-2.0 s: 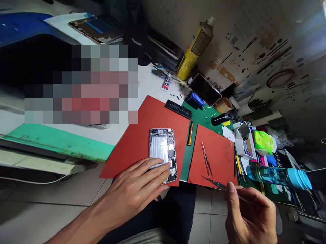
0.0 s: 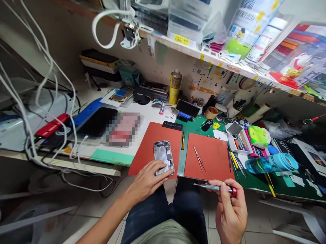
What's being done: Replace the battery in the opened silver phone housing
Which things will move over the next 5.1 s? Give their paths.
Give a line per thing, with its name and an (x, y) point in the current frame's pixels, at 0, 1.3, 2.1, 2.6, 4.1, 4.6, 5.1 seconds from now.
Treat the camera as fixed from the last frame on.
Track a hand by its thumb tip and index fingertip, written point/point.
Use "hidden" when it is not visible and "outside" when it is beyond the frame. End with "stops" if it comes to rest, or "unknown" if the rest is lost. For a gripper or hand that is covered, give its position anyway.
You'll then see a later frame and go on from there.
silver screwdriver with red cap: (216, 188) (170, 162) (172, 162) (176, 160) (210, 162) (224, 163) (228, 159)
right hand: (224, 185)/(224, 183) (171, 162)/(167, 166) (172, 162)/(167, 164) (175, 160)/(172, 161) (207, 161)/(203, 166) (223, 160)/(229, 162) (228, 155)/(234, 159)

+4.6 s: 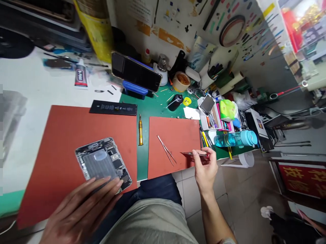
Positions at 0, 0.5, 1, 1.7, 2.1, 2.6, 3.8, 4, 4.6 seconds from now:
silver screwdriver with red cap: (196, 154) (200, 146) (171, 172) (143, 185) (143, 185) (142, 188) (135, 190) stops
left hand: (106, 197)/(122, 187) (110, 197)/(122, 185) (117, 196)/(123, 186) (114, 198)/(121, 186) (114, 197)/(121, 186) (114, 198)/(122, 186) (115, 198)/(120, 192) (114, 198)/(119, 191) (111, 199)/(118, 191)
right hand: (196, 152)/(202, 150) (201, 144)/(206, 145) (172, 168)/(179, 164) (142, 178)/(152, 175) (141, 178)/(152, 177) (139, 183)/(151, 179) (134, 190)/(133, 186) stops

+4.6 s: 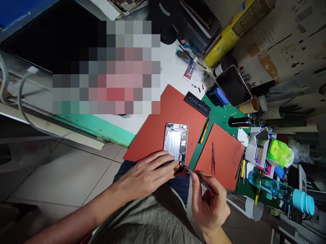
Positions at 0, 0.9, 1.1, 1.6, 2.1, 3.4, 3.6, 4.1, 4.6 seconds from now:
silver screwdriver with red cap: (199, 179) (195, 175) (195, 174) (194, 174) (194, 175) (196, 175) (196, 175) (197, 175) (212, 182)
right hand: (192, 177)/(202, 175) (192, 172)/(193, 172) (192, 172)/(193, 173) (192, 172)/(193, 173) (192, 172)/(192, 173) (192, 168)/(191, 172) (192, 168)/(191, 174) (192, 167)/(191, 174) (208, 175)/(211, 181)

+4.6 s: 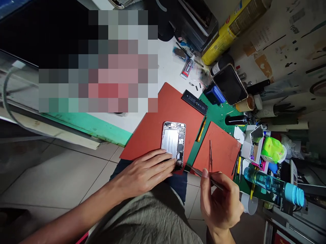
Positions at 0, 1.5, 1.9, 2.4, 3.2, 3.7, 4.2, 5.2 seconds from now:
silver screwdriver with red cap: (209, 179) (200, 184) (198, 185) (197, 185) (190, 179) (203, 182) (207, 169) (201, 169)
left hand: (169, 172)/(176, 168) (171, 170)/(179, 167) (169, 170)/(176, 168) (169, 170)/(175, 169) (171, 173)/(173, 170) (168, 172)/(174, 169) (177, 171)/(184, 161) (176, 169)/(180, 161)
right hand: (205, 172)/(209, 177) (196, 176)/(195, 183) (193, 180)/(195, 184) (191, 178)/(193, 181) (187, 177)/(185, 183) (199, 177)/(200, 180) (206, 166)/(208, 169) (195, 164)/(197, 168)

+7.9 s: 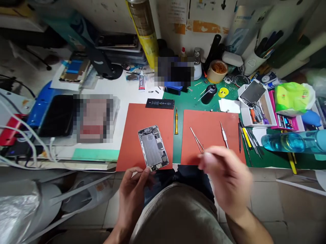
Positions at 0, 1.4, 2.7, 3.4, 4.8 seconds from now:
opened silver phone housing: (153, 148) (148, 164) (152, 164) (155, 168) (163, 167)
left hand: (150, 168)/(142, 172) (160, 174)/(157, 173) (164, 172)/(161, 166) (166, 175)/(161, 171) (168, 177)/(169, 174)

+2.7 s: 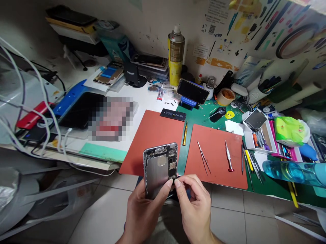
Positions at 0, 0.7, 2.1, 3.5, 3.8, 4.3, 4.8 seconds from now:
opened silver phone housing: (160, 170) (164, 175) (172, 175) (172, 173) stops
left hand: (172, 181)/(168, 175) (174, 184)/(168, 179) (175, 186)/(176, 183) (177, 183)/(177, 182) (178, 184)/(176, 183) (177, 184)/(176, 181) (179, 182)/(176, 179)
right hand: (178, 181)/(174, 185) (185, 184)/(177, 188) (189, 190)/(180, 184) (186, 185)/(188, 179) (185, 184)/(188, 183) stops

